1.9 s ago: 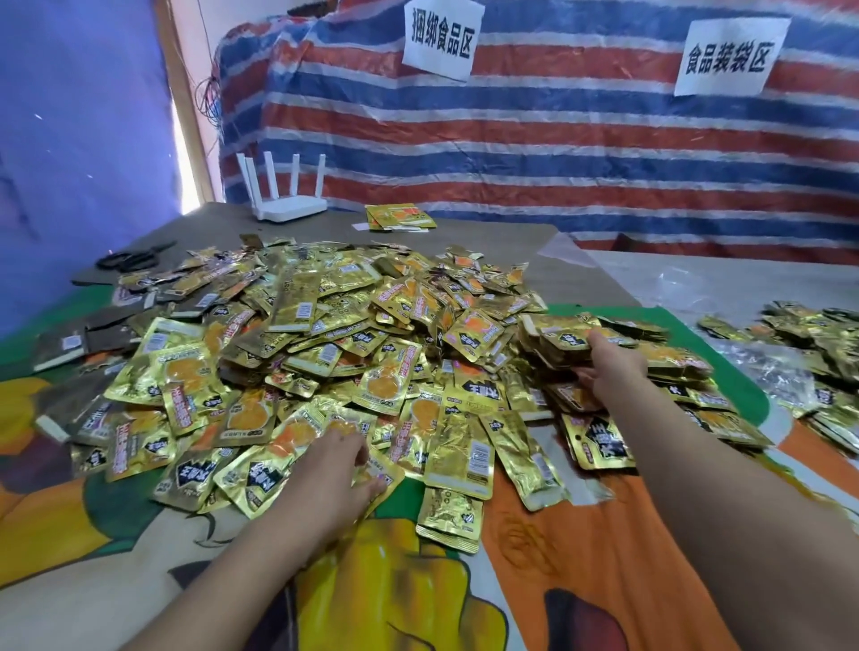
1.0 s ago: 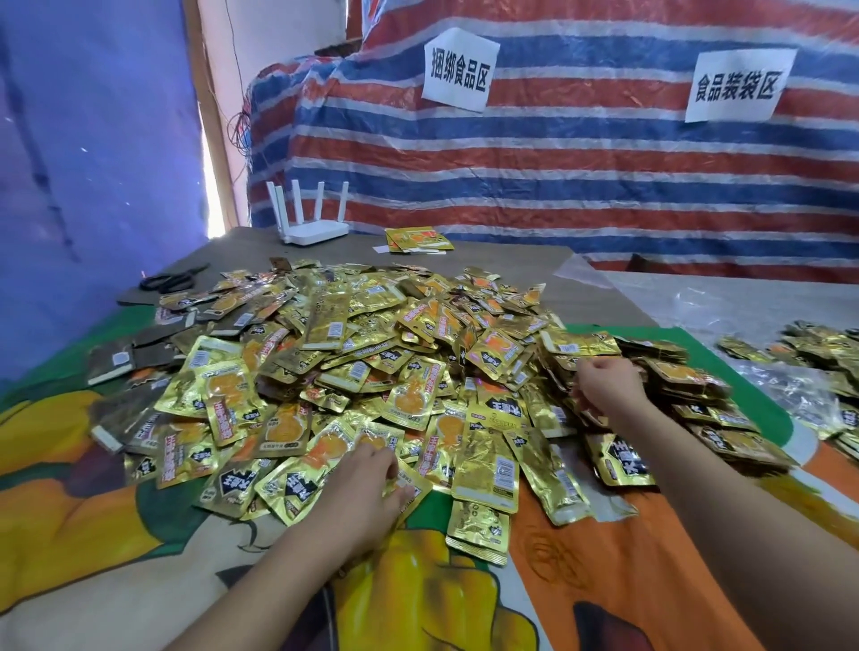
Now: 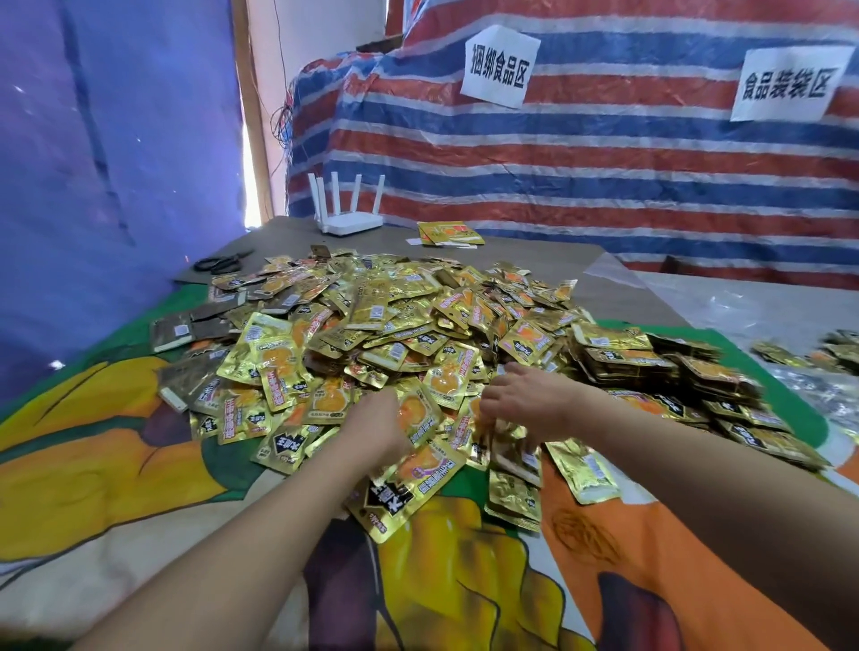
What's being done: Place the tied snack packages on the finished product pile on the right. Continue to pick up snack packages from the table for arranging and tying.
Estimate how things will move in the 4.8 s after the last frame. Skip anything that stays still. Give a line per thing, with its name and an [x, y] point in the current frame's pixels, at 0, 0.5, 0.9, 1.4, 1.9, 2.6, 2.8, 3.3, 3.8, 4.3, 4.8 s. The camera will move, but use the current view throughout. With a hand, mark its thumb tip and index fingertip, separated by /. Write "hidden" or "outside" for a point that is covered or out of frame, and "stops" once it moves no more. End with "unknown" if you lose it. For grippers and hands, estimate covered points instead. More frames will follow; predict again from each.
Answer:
bundle of gold snack packets: [405, 472] [406, 472] [416, 475] [410, 455] [374, 434] [382, 443] [380, 445] [387, 434] [403, 406] [429, 453] [427, 470]
left hand: [410, 447]/[391, 405] [427, 463]/[396, 419] [420, 490]/[402, 445] [420, 476]/[397, 423] [381, 439]/[367, 407] [384, 452]/[372, 422] [383, 450]/[364, 422] [390, 446]/[376, 418] [401, 404]/[393, 380] [423, 492]/[416, 436] [425, 505]/[416, 457]
right hand: [525, 448]/[481, 411] [522, 428]/[515, 428] [496, 456]/[468, 457] [529, 422]/[519, 417] [502, 462]/[461, 458] [500, 452]/[474, 445] [496, 452]/[472, 445] [502, 440]/[480, 435] [443, 383]/[439, 371] [399, 473]/[420, 435] [416, 490]/[431, 444]

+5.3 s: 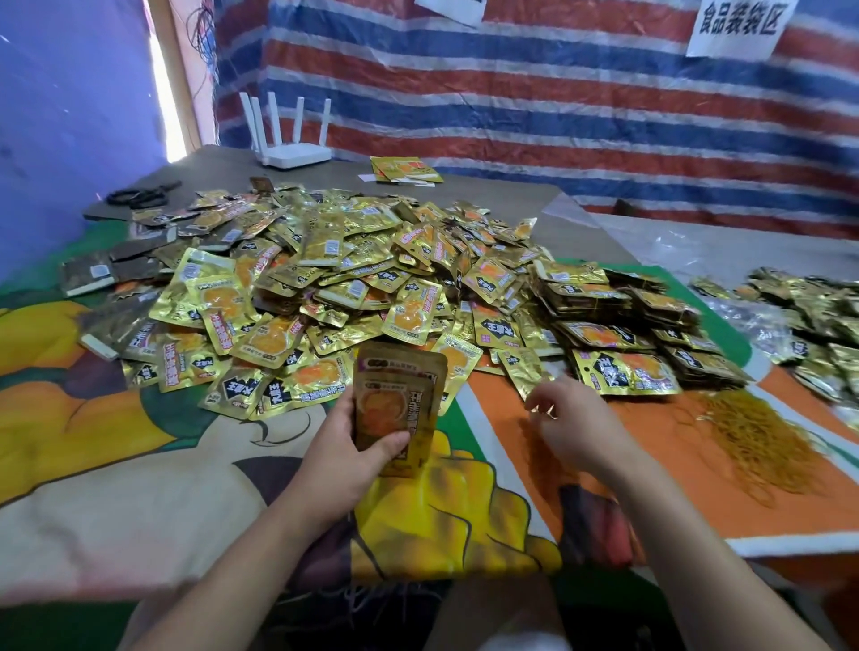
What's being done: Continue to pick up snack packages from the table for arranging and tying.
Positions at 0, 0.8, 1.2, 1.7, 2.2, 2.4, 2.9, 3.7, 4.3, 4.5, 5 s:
bundle of gold snack packets: [397, 407] [397, 409] [399, 407] [406, 404] [389, 404] [379, 394] [381, 400] [456, 397] [686, 310] [682, 311] [667, 308]
thin yellow rubber band: [544, 413] [543, 405] [543, 406] [439, 326] [388, 376] [390, 381] [411, 392] [456, 396] hidden hidden hidden
left hand: [404, 435]/[384, 397] [403, 436]/[387, 398] [404, 435]/[388, 397] [409, 435]/[393, 390] [399, 423]/[382, 391] [394, 409]/[374, 377] [392, 414]/[374, 391] [458, 403]/[439, 362] [387, 370]/[371, 352] stops
right hand: [531, 413]/[524, 408] [537, 389]/[538, 389] [537, 396]/[541, 384] [424, 328]/[435, 318] [384, 408]/[382, 364] [378, 388]/[380, 358] [431, 373]/[429, 374] [454, 383]/[464, 369] [713, 301]/[715, 327] [718, 304]/[726, 328] [695, 315]/[707, 327]

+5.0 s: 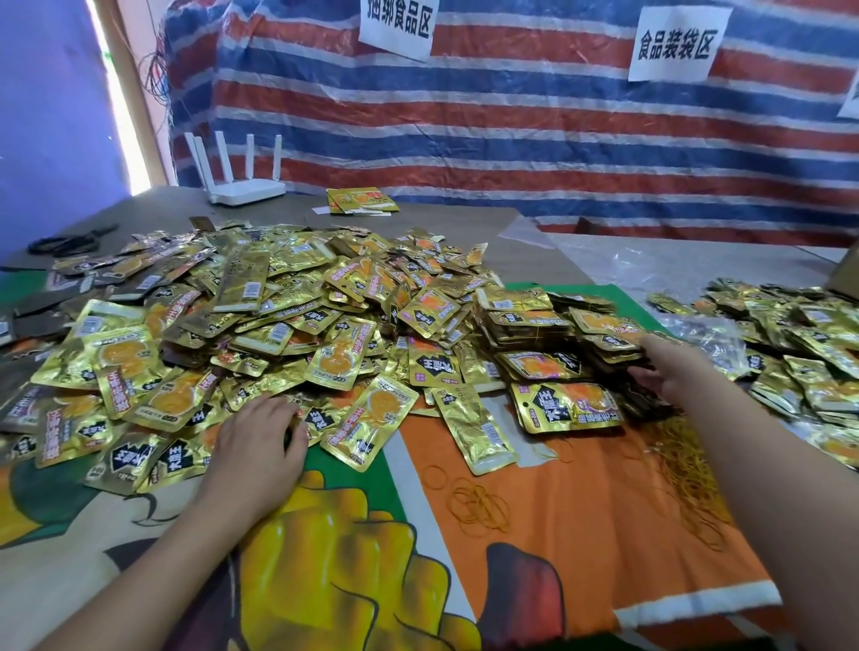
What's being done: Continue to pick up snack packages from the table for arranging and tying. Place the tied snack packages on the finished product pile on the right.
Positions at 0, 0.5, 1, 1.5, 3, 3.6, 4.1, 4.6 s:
bundle of gold snack packets: hidden hidden hidden [308, 436] [223, 452] [164, 427] [190, 408] [201, 417]
left hand: [302, 422]/[294, 405] [300, 427]/[292, 413] [301, 415]/[297, 420] [321, 402]/[301, 399] [207, 457]/[218, 435] [183, 436]/[172, 372] [183, 409]/[177, 388] [187, 401]/[186, 389]
right hand: [638, 338]/[654, 348] [659, 364]/[683, 364] [474, 361]/[473, 369] [387, 440]/[350, 402] [365, 372]/[351, 362] [295, 429]/[302, 405] [296, 425]/[300, 396] [299, 451]/[326, 401]

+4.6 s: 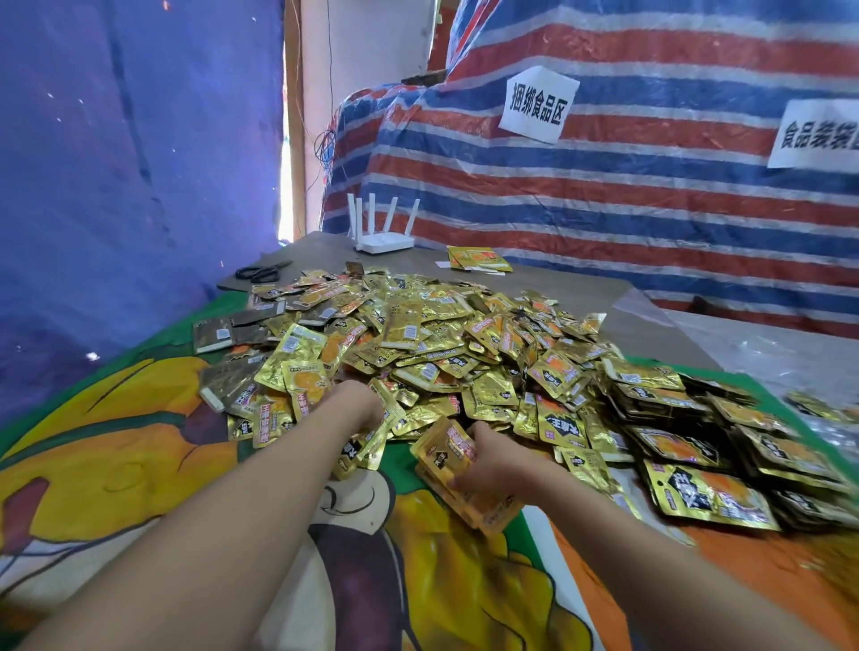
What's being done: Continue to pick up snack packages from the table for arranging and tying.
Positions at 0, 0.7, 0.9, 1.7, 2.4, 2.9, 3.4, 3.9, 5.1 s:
bundle of gold snack packets: [365, 432] [413, 445] [430, 454] [452, 489] [448, 490] [449, 489] [449, 488] [448, 489] [450, 500]
thin yellow rubber band: hidden hidden hidden hidden hidden [556, 528] [556, 482] [566, 476] [431, 470]
left hand: [361, 417]/[354, 406] [417, 443]/[412, 428] [438, 472]/[416, 434] [454, 527]/[446, 472] [461, 526]/[445, 476] [461, 524]/[444, 476] [461, 517]/[446, 473] [461, 515]/[445, 474] [462, 519]/[448, 481]
right hand: [448, 480]/[468, 440] [440, 431]/[454, 411] [462, 437]/[457, 417] [430, 506]/[451, 469] [541, 460]/[539, 474] [552, 520]/[562, 531] [563, 458]/[560, 470] [578, 452]/[576, 458] [417, 494]/[429, 458]

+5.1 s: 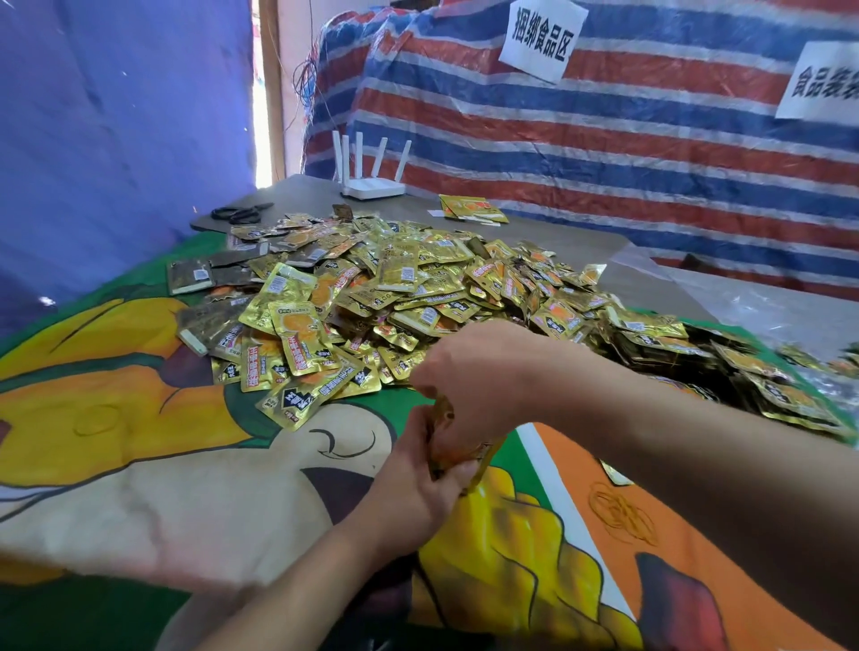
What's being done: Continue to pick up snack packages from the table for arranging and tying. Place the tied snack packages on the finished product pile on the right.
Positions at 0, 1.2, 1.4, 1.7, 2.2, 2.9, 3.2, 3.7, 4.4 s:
bundle of gold snack packets: [460, 440] [451, 430] [459, 433] [465, 437] [664, 370] [668, 352] stops
thin yellow rubber band: [440, 409] [455, 432] [463, 433] hidden hidden hidden hidden hidden hidden
left hand: [469, 460]/[456, 421] [477, 450]/[443, 410] [483, 446]/[461, 405] [483, 451]/[472, 402] [468, 434]/[463, 411] [465, 441]/[466, 429] [464, 444]/[466, 433] [458, 440]/[467, 440] [328, 373]/[305, 358]
right hand: [426, 434]/[437, 397] [477, 418]/[480, 411] [463, 423]/[462, 411] [471, 427]/[467, 413] [671, 361]/[670, 372] [709, 364]/[721, 379] [708, 381]/[713, 385] [662, 382]/[647, 384] [449, 385]/[448, 380]

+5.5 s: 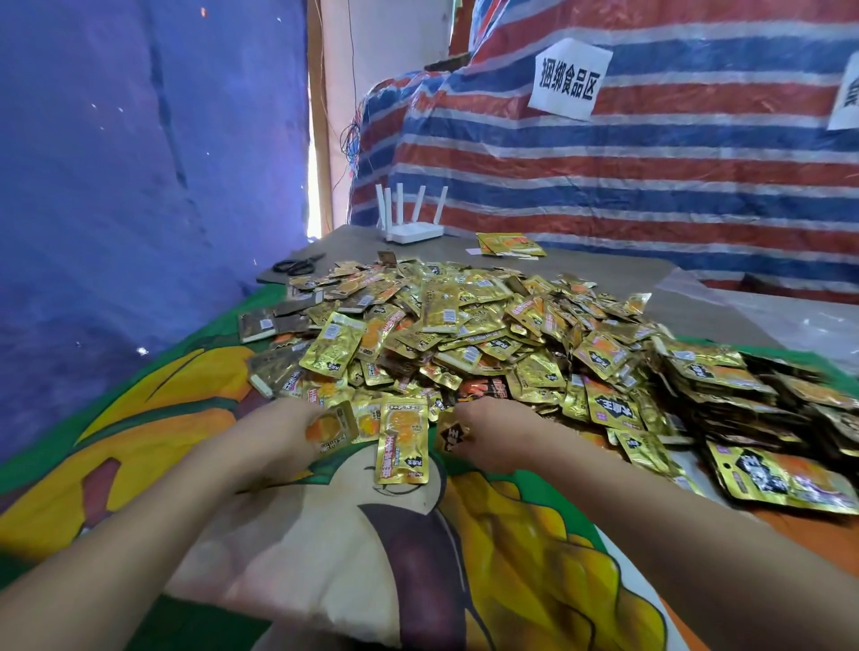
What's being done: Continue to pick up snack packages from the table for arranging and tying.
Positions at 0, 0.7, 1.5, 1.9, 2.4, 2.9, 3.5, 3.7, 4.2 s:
bundle of gold snack packets: [322, 432] [346, 436] [345, 430] [335, 424] [326, 448] [273, 454] [426, 408] [462, 416] [497, 458]
left hand: [316, 442]/[317, 425] [354, 456]/[338, 429] [340, 445]/[335, 419] [328, 437]/[333, 413] [328, 458]/[320, 441] [287, 450]/[275, 452] [444, 405]/[431, 395] [474, 415]/[455, 402] [509, 490]/[485, 436]
right hand: [457, 442]/[465, 429] [415, 419]/[397, 418] [457, 427]/[438, 420] [382, 406]/[378, 396] [404, 409]/[406, 392] [417, 424]/[430, 381] [466, 379]/[472, 369] [504, 389]/[495, 375] [476, 466]/[492, 446]

